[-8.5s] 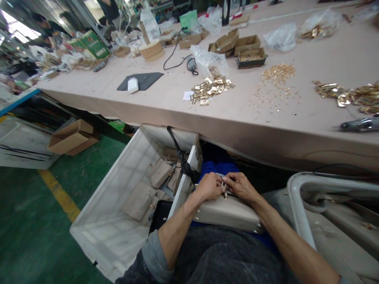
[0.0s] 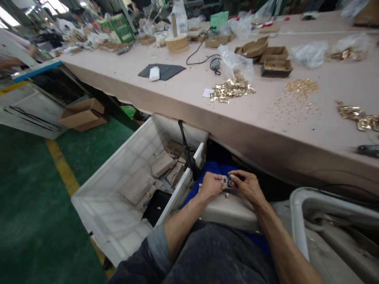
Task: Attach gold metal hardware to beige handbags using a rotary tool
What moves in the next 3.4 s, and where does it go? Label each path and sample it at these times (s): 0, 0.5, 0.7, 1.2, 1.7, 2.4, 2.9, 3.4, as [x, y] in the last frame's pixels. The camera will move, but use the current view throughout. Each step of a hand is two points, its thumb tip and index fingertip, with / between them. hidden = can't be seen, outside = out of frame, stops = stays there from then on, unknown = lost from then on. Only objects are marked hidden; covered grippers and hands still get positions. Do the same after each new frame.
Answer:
right hand: [230, 176]/[228, 175] [226, 178]/[224, 178] [226, 178]/[224, 178] [224, 177]/[224, 178] [224, 177]/[223, 178] [226, 178]/[225, 178] [228, 179]/[226, 182] [226, 181]/[225, 184]

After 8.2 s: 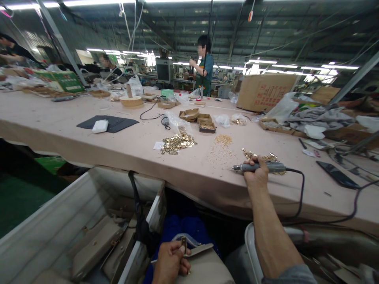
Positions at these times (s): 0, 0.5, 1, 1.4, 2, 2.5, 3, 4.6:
beige handbag: [200, 268] outside outside outside outside [202, 282] [203, 277] outside
gray corded rotary tool: [261, 167] [234, 214] [208, 227] [205, 227] [199, 235] [253, 201] [264, 167] [255, 205]
gold metal clasp: [184, 243] [184, 251] [183, 249] [182, 249] [183, 250] [187, 248] [186, 248] [184, 250]
left hand: [188, 244]/[189, 254] [187, 249]/[191, 256] [185, 253]/[190, 257] [185, 254]/[190, 258] [185, 256]/[189, 263] [190, 249]/[190, 257] [189, 251]/[190, 257] [184, 245]/[187, 254]
right hand: [258, 156]/[259, 161] [222, 204]/[228, 208] [191, 219]/[195, 225] [188, 220]/[191, 226] [174, 243]/[186, 245] [237, 195]/[238, 200] [265, 154]/[267, 160] [249, 191]/[251, 197]

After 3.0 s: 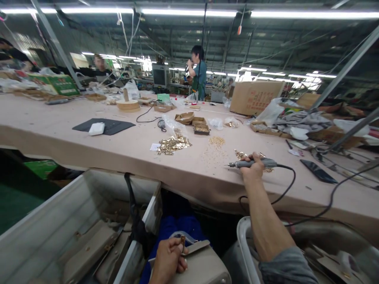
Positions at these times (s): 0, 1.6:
beige handbag: [198, 267] [194, 277]
gray corded rotary tool: [253, 163] [244, 196]
left hand: [185, 243]/[186, 249] [180, 237]/[183, 245]
right hand: [254, 152]/[255, 157] [238, 184]/[241, 190]

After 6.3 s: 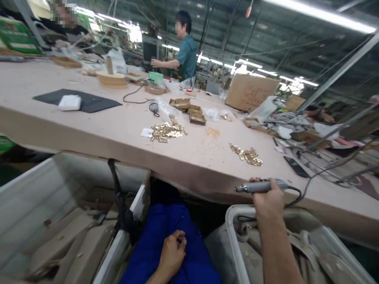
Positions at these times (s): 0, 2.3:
gray corded rotary tool: [262, 186] [276, 176]
left hand: [182, 242]/[185, 237] outside/[217, 237]
right hand: [274, 174]/[274, 177] [266, 235]/[258, 230]

